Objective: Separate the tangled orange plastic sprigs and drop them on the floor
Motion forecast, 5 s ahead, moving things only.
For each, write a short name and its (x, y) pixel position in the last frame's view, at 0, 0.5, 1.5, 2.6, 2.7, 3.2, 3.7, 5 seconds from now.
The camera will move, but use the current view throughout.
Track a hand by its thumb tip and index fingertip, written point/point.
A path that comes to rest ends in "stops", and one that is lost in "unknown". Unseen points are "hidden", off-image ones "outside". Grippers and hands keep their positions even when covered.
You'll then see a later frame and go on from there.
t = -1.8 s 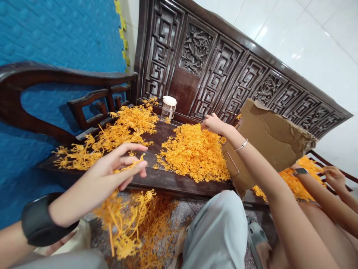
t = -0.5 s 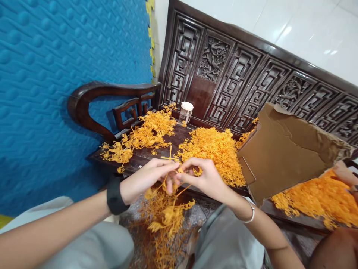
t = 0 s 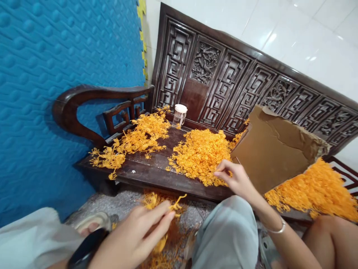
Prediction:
tangled orange plastic sprig bunch: (162, 217) (159, 218) (159, 205) (156, 216) (158, 208) (177, 219) (172, 201) (167, 197)
small orange plastic piece: hidden hidden hidden hidden hidden (209, 200) (247, 166) hidden
left hand: (171, 220)/(174, 227) (167, 220)/(167, 225) (173, 186)/(164, 194) (175, 164)/(174, 169) (174, 163)/(173, 169) (183, 197)/(176, 211) (169, 214)/(161, 231) (181, 183)/(173, 193)
right hand: (214, 175)/(218, 180) (230, 130)/(230, 130) (226, 129)/(225, 129) (185, 201)/(179, 194) (189, 203)/(185, 195) (211, 202)/(215, 203) (250, 167)/(249, 168) (214, 131)/(215, 132)

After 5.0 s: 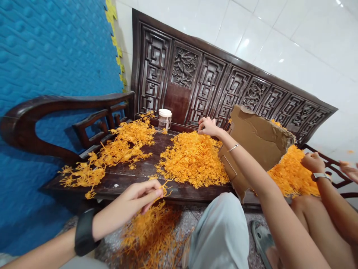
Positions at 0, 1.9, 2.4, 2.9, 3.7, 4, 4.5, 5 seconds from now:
tangled orange plastic sprig bunch: (150, 209) (144, 228) (141, 225) (138, 223) (150, 209) (157, 206) (142, 221) (142, 224)
small orange plastic piece: hidden hidden (206, 210) (219, 141) hidden hidden hidden hidden
left hand: (165, 191)/(157, 203) (170, 223)/(152, 237) unknown
right hand: (198, 133)/(199, 134) (161, 238)/(168, 237) (209, 212)/(210, 218) (218, 140)/(219, 137) (215, 137)/(216, 138) (212, 138)/(213, 140) (210, 144)/(207, 143) (154, 221)/(163, 206)

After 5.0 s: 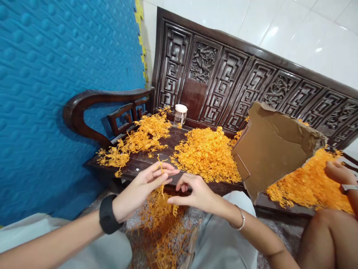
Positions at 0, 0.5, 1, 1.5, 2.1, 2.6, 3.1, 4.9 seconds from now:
tangled orange plastic sprig bunch: (160, 200) (158, 198) (159, 206) (159, 212) (156, 216) (163, 214) (151, 204) hidden
small orange plastic piece: hidden hidden hidden hidden (177, 183) (184, 210) (228, 158) hidden
left hand: (172, 174)/(174, 171) (166, 172)/(163, 161) (178, 184)/(173, 185) (178, 181)/(173, 186) (177, 177)/(160, 197) (177, 207)/(162, 228) (163, 220)/(151, 242) unknown
right hand: (169, 200)/(177, 190) (169, 185)/(165, 183) (181, 184)/(180, 175) (172, 191)/(173, 192) (175, 188)/(178, 192) (184, 214)/(188, 221) (227, 162)/(225, 160) (210, 132)/(207, 133)

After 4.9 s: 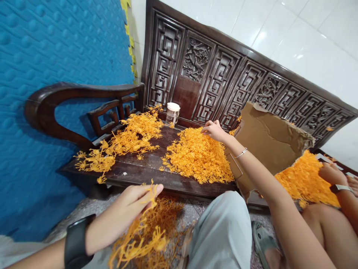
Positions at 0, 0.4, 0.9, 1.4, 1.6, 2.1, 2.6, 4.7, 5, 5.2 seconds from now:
tangled orange plastic sprig bunch: hidden (152, 225) (156, 211) (155, 214) (149, 222) (160, 219) (160, 231) hidden (153, 202) (158, 198)
right hand: (204, 133)/(201, 133) (199, 131)/(195, 131) (170, 187)/(169, 185) (154, 208)/(161, 203) (159, 200)/(164, 196) (172, 204)/(175, 203) (175, 234)/(178, 231) (222, 134)/(223, 136) (225, 133)/(225, 134) (203, 152)/(201, 153)

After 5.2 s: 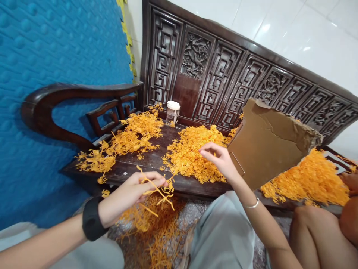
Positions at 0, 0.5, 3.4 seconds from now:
tangled orange plastic sprig bunch: (154, 200) (150, 204) (136, 219)
left hand: (169, 178)/(168, 189) (164, 184)/(160, 194) (154, 197)/(139, 214)
right hand: (201, 152)/(200, 153) (182, 180)/(177, 179) (190, 138)/(185, 142)

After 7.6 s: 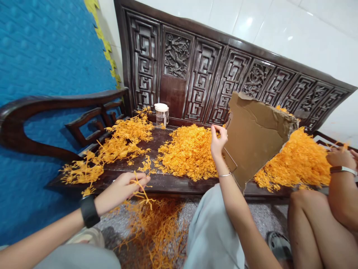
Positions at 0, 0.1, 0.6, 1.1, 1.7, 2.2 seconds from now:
tangled orange plastic sprig bunch: (143, 185) (141, 184) (138, 180) (142, 197) (139, 186) (146, 189)
left hand: (152, 179)/(142, 190) (152, 175)/(142, 188) (151, 179)/(143, 188) (154, 192)/(139, 202) (147, 172)/(133, 190) (154, 170)/(137, 188)
right hand: (214, 128)/(211, 127) (208, 130)/(205, 130) (150, 175)/(146, 163) (146, 190)/(145, 183) (171, 151)/(175, 152) (220, 117)/(216, 119)

